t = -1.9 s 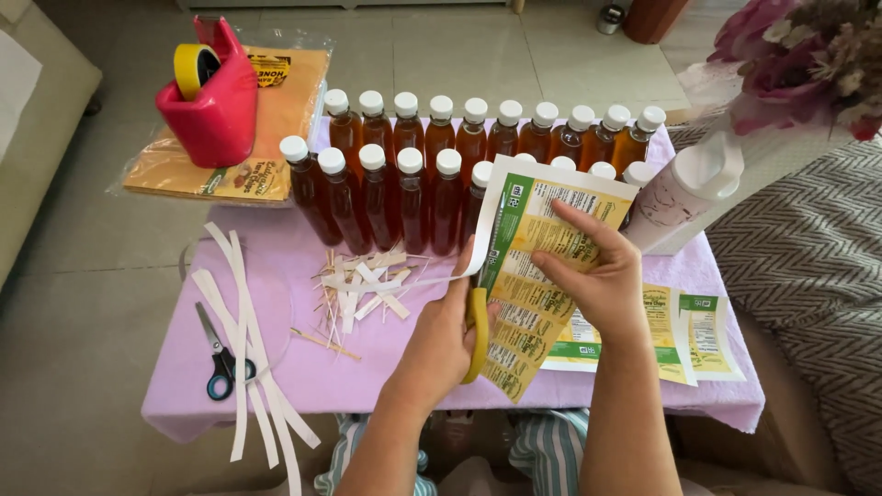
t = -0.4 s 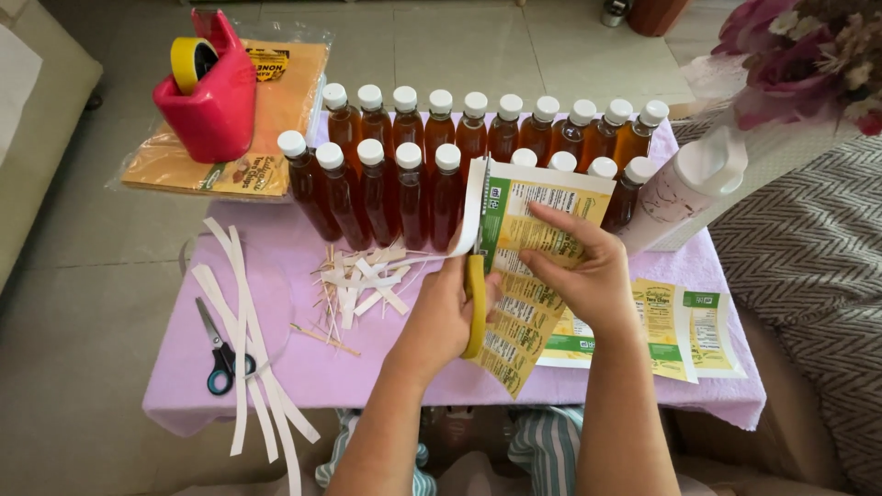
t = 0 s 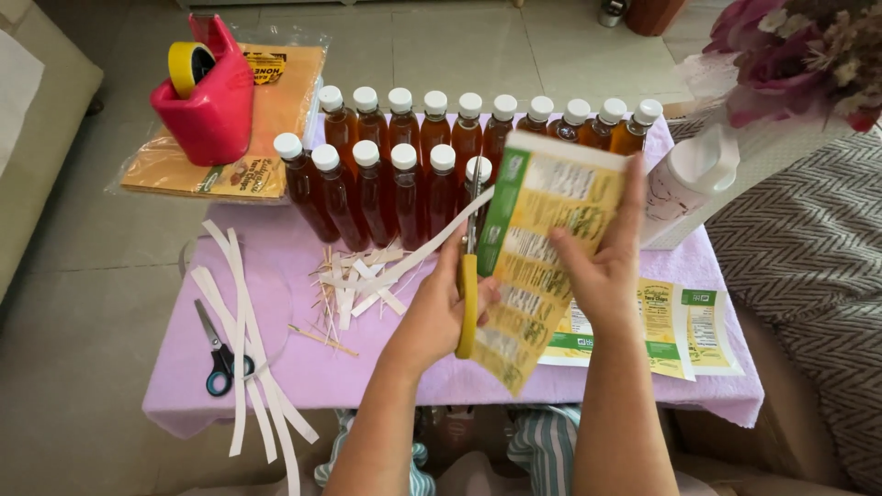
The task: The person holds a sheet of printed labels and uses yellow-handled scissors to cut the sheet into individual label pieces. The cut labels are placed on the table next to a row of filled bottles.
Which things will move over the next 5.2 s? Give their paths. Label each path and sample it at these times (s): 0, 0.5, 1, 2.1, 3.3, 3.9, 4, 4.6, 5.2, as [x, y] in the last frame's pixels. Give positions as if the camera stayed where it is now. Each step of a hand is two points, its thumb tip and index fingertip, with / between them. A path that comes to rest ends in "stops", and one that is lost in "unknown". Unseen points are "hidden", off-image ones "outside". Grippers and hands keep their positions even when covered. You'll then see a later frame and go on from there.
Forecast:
yellow-handled scissors: [469, 269] [455, 264] [408, 257] [392, 264] [489, 300] [488, 298] [488, 298] [488, 299] [478, 296]
yellow and green label sheet: [543, 255] [673, 217] [533, 290] [594, 193] [667, 222] [667, 225] [669, 226] [669, 230] [662, 237]
long white paper strip: [425, 248] hidden hidden hidden [379, 292] stops
left hand: [495, 281]/[472, 224] [486, 278]/[456, 217] [439, 265]/[430, 222] [449, 267]/[416, 220] [507, 316]/[474, 243] [502, 316]/[475, 247] [501, 317]/[476, 249] [500, 313]/[482, 256] [500, 306]/[468, 241]
right hand: [550, 235]/[625, 162] [721, 224]/[765, 216] [545, 240]/[545, 206] [459, 256]/[475, 228] [550, 219]/[552, 209] [552, 218]/[553, 209] [552, 217]/[553, 209] [552, 214]/[556, 204] [527, 227]/[537, 212]

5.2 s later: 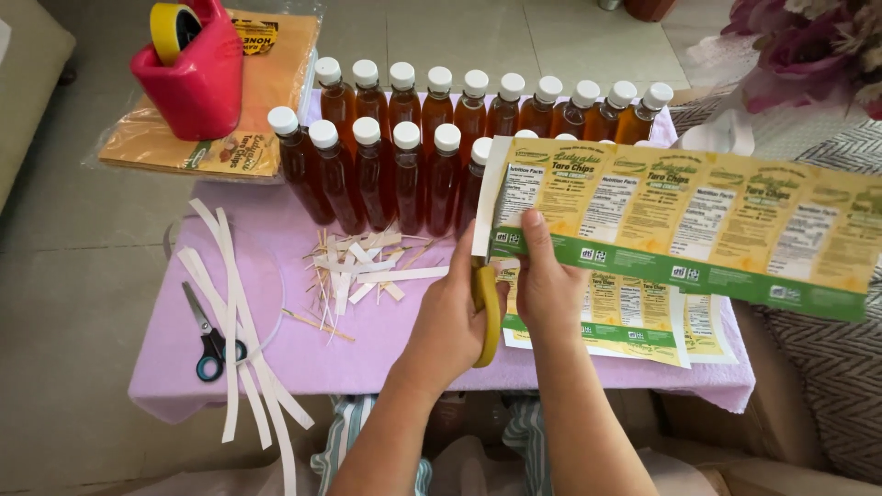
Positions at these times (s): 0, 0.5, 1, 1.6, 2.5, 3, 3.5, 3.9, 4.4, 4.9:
yellow-handled scissors: [485, 282] [481, 282] [481, 282] [482, 283] [475, 286] [471, 278] [458, 260] [436, 249] [408, 242] [518, 300]
yellow and green label sheet: [678, 225] [677, 238] [675, 231] [680, 230] [664, 229] [658, 229] [656, 231] [654, 221] [621, 195] [676, 204]
short white paper strip: [489, 196] [485, 193] [487, 194] [490, 195] [476, 206] [466, 209] [442, 206] [370, 252] stops
left hand: [508, 293]/[476, 225] [511, 291]/[475, 220] [506, 289]/[475, 223] [504, 286]/[482, 223] [501, 278]/[470, 208] [502, 274]/[466, 201] [491, 273]/[478, 242] [469, 260]/[440, 211] [449, 250]/[408, 198] [542, 327]/[506, 251]
right hand: [537, 211]/[548, 196] [530, 219]/[545, 200] [529, 219]/[542, 198] [532, 218]/[547, 195] [511, 220]/[525, 201] [501, 220]/[510, 204] [499, 222]/[508, 218] [496, 219]/[505, 210] [574, 220]/[571, 221] [628, 216]/[629, 213]

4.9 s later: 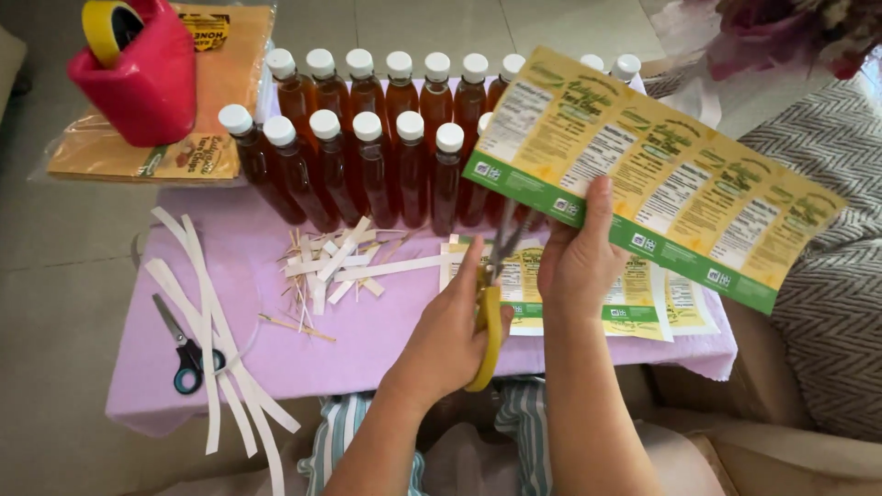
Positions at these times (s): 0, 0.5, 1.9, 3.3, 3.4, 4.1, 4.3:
yellow-handled scissors: [491, 289] [489, 285] [483, 283] [478, 278] [478, 278] [471, 278] [469, 278]
yellow and green label sheet: [645, 179] [613, 180] [619, 187] [598, 193] [599, 193] [587, 200] [585, 200]
left hand: [515, 315]/[475, 240] [505, 303]/[473, 233] [499, 301]/[479, 241] [494, 288]/[472, 236] [493, 288]/[474, 238] [494, 278]/[478, 272] [498, 275]/[480, 272]
right hand: [598, 195]/[599, 191] [556, 216]/[560, 212] [560, 202]/[568, 187] [540, 195]/[549, 176] [541, 194]/[552, 175] [520, 207]/[520, 196] [519, 206]/[522, 194]

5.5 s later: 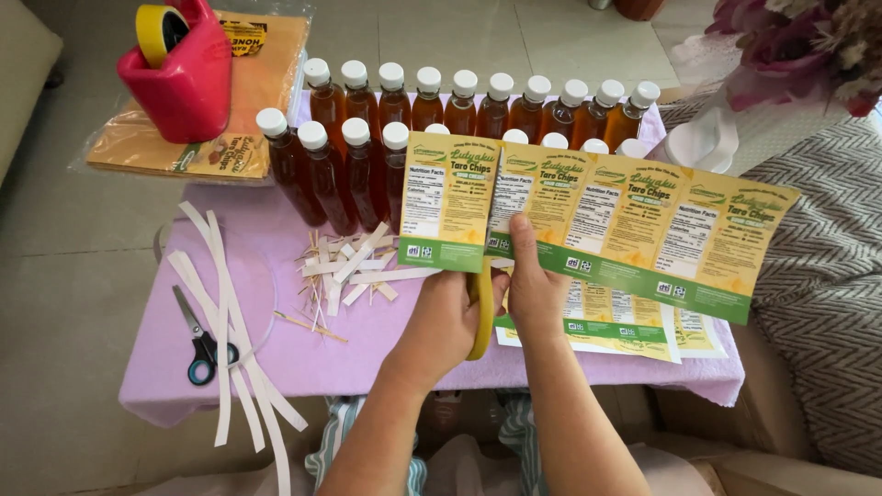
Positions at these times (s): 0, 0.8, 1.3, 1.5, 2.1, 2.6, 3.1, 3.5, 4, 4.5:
yellow-handled scissors: [482, 287] [481, 263] [483, 281] [502, 289] [501, 288] [499, 287] [499, 287] [498, 287] [499, 288] [488, 277]
yellow and green label sheet: [590, 223] [621, 226] [652, 217] [671, 212] [666, 212] [667, 212] [667, 214] [669, 215] [667, 216] [643, 225]
single taro chips label: hidden [442, 197] [413, 309] stops
left hand: [521, 272]/[503, 269] [516, 267]/[502, 275] [510, 301]/[479, 232] [526, 318]/[495, 246] [524, 309]/[495, 241] [523, 311]/[495, 242] [518, 305]/[494, 242] [518, 306]/[497, 244] [517, 308]/[499, 245] [511, 294]/[478, 226]
right hand: [521, 226]/[533, 207] [514, 219]/[522, 207] [557, 197]/[554, 194] [574, 207]/[571, 207] [569, 203]/[571, 198] [572, 200]/[575, 194] [570, 202]/[573, 192] [572, 201]/[564, 198] [571, 205]/[562, 204] [533, 217]/[533, 216]

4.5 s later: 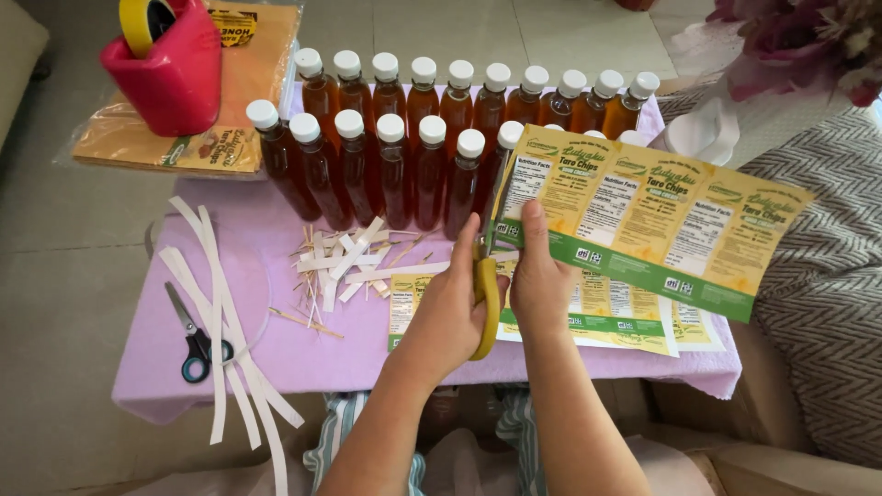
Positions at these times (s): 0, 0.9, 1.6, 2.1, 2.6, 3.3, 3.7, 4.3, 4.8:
yellow-handled scissors: [485, 271] [481, 271] [472, 262] [469, 261] [459, 255] [411, 237] [442, 249] [517, 289] [507, 288]
yellow and green label sheet: [642, 218] [635, 217] [622, 223] [620, 223] [606, 223] [569, 203] [615, 174] [612, 183] [600, 189]
left hand: [509, 288]/[475, 220] [486, 298]/[476, 223] [490, 279]/[462, 208] [490, 274]/[466, 208] [483, 266]/[460, 202] [449, 243]/[422, 203] [475, 265]/[450, 215] [525, 314]/[503, 235] [502, 319]/[497, 231]
right hand: [531, 210]/[530, 209] [530, 207]/[524, 204] [497, 224]/[508, 213] [492, 218]/[504, 206] [488, 211]/[491, 205] [471, 220]/[483, 211] [583, 194]/[573, 206] [593, 220]/[579, 245] [575, 223]/[566, 233]

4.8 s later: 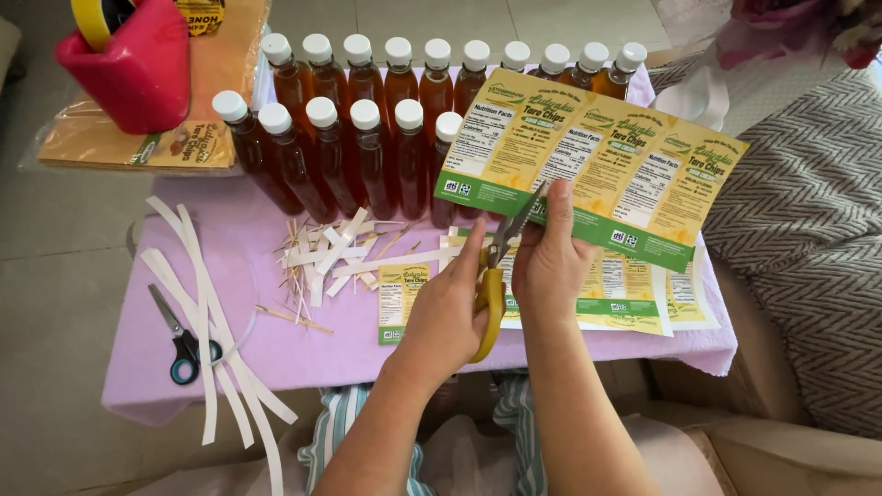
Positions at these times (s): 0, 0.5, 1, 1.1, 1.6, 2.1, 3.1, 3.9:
yellow-handled scissors: [492, 276] [491, 273] [490, 273] [489, 273] [488, 272] [485, 269] [477, 268] [471, 266]
yellow and green label sheet: [586, 168] [586, 168] [587, 171] [587, 173] [587, 172] [575, 174] [557, 174] [541, 184]
single taro chips label: hidden hidden hidden hidden hidden hidden [463, 156] [444, 170]
left hand: [488, 308]/[479, 217] [495, 302]/[480, 221] [496, 297]/[482, 221] [496, 292]/[482, 221] [496, 296]/[485, 231] [498, 283]/[481, 229] [496, 275]/[477, 226] [495, 267]/[479, 243]
right hand: [561, 204]/[552, 216] [556, 207]/[548, 213] [560, 183]/[556, 182] [558, 188]/[557, 183] [558, 187]/[560, 176] [544, 189]/[544, 179] [528, 189]/[525, 177] [513, 197]/[518, 176]

